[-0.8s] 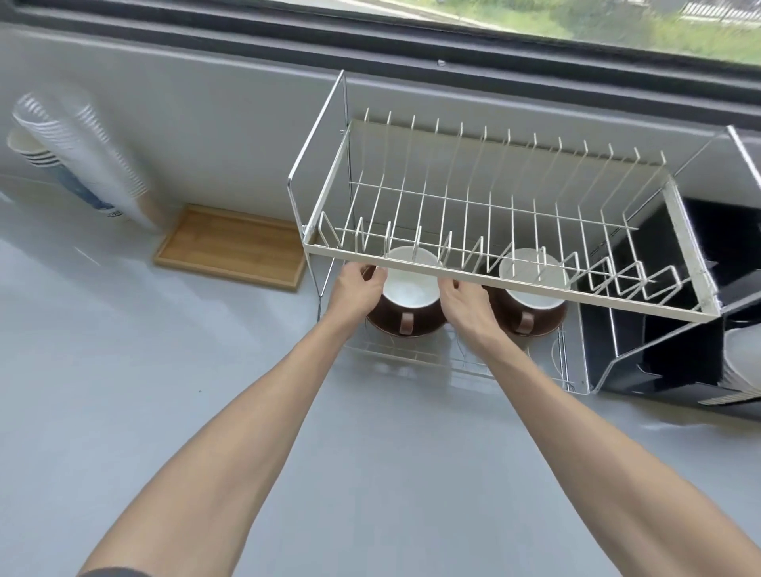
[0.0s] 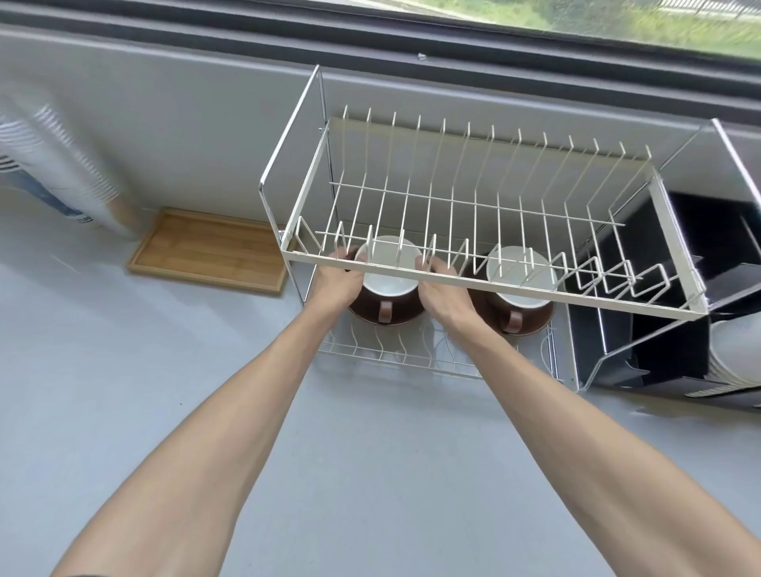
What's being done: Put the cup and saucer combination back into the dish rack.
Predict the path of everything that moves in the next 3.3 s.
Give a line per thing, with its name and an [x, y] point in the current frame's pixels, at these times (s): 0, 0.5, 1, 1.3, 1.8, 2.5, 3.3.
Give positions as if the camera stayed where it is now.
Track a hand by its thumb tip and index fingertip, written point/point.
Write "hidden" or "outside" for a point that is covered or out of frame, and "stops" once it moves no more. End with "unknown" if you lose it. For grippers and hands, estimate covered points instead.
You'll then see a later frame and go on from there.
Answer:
brown cup and saucer set: [517, 290] [517, 290] [517, 290] [520, 293] [516, 292] [519, 302] [525, 305]
left hand: [368, 250]/[367, 256] [390, 275]/[382, 267] [489, 300]/[473, 286] [498, 281]/[474, 293] [512, 282]/[479, 297] [509, 294]/[482, 287] [361, 270]/[344, 264]
right hand: [420, 254]/[416, 258] [472, 289]/[467, 298] [550, 314]/[551, 304] [549, 281]/[557, 278] [554, 289]/[548, 273] [553, 304]/[551, 291] [435, 272]/[444, 262]

